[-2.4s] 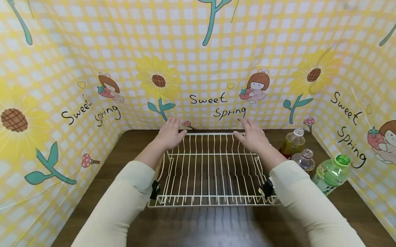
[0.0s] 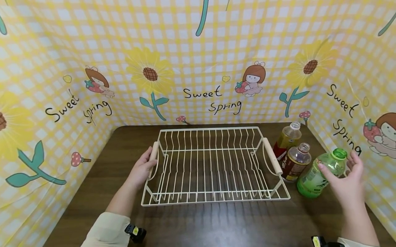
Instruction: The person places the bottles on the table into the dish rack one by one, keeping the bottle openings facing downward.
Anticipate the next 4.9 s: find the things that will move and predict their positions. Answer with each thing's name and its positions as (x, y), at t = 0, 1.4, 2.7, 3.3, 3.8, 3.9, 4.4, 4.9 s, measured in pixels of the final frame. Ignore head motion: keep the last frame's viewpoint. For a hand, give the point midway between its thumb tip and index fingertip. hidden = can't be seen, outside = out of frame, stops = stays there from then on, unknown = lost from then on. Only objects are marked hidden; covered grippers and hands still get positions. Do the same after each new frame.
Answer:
green plastic bottle: (321, 175) (328, 171) (289, 141) (255, 137) (235, 137) (232, 137) (223, 141) (217, 142)
right hand: (329, 157) (328, 160) (281, 129) (243, 130) (224, 131) (221, 132) (207, 137) (200, 139)

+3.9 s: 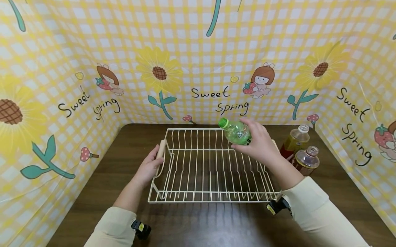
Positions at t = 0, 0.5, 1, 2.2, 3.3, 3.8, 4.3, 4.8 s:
green plastic bottle: (242, 137) (232, 141) (226, 142) (223, 144) (204, 133) (201, 124) (208, 125) (212, 128)
left hand: (156, 151) (159, 142) (186, 130) (202, 139) (183, 132) (176, 130) (182, 134) (194, 143)
right hand: (228, 132) (214, 137) (207, 139) (201, 144) (212, 131) (214, 130) (214, 127) (215, 123)

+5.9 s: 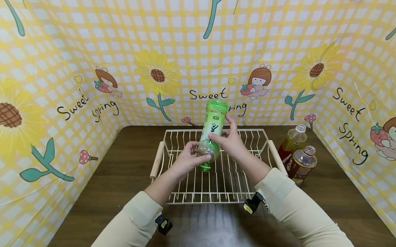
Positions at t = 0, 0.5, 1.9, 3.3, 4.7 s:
green plastic bottle: (212, 132) (210, 130) (186, 132) (178, 141) (178, 141)
left hand: (199, 150) (181, 142) (154, 153) stops
right hand: (211, 125) (208, 122) (183, 125) (176, 134) (202, 121)

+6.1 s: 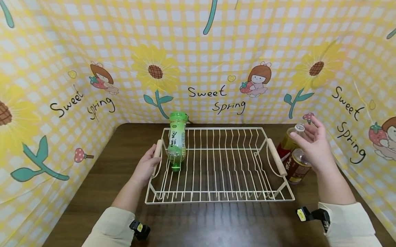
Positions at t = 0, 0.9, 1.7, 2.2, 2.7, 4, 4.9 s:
clear bottle with brown label: (299, 165) (299, 165) (300, 164) (300, 164) (301, 160) (298, 143) (275, 131)
right hand: (294, 123) (303, 152) (295, 159) (294, 159) (296, 156) (292, 137) (267, 123)

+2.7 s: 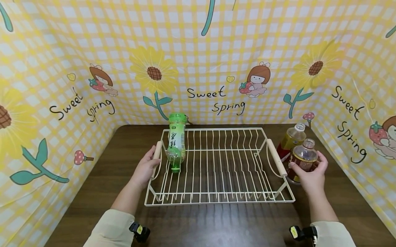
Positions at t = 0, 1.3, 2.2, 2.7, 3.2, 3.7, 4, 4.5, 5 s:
clear bottle with brown label: (301, 161) (298, 143) (275, 131) (256, 131) (243, 133) (236, 136) (231, 137) (224, 141) (220, 145)
left hand: (152, 152) (152, 152) (152, 153) (152, 153) (152, 153) (151, 148) (151, 133) (179, 128) (201, 135)
right hand: (296, 156) (291, 137) (267, 123) (248, 125) (233, 131) (225, 133) (220, 135) (213, 139) (208, 144)

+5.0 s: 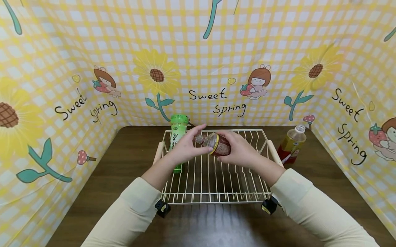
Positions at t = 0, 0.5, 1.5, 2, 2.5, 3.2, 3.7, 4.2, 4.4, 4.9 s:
clear bottle with brown label: (221, 145) (219, 149) (217, 150) (212, 147) (205, 139) (202, 133) (206, 135) (209, 139) stops
left hand: (203, 136) (205, 145) (202, 148) (194, 145) (185, 140) (182, 137) (189, 143) (196, 149) stops
right hand: (210, 144) (208, 148) (206, 149) (212, 140) (215, 135) (215, 135) (215, 132) stops

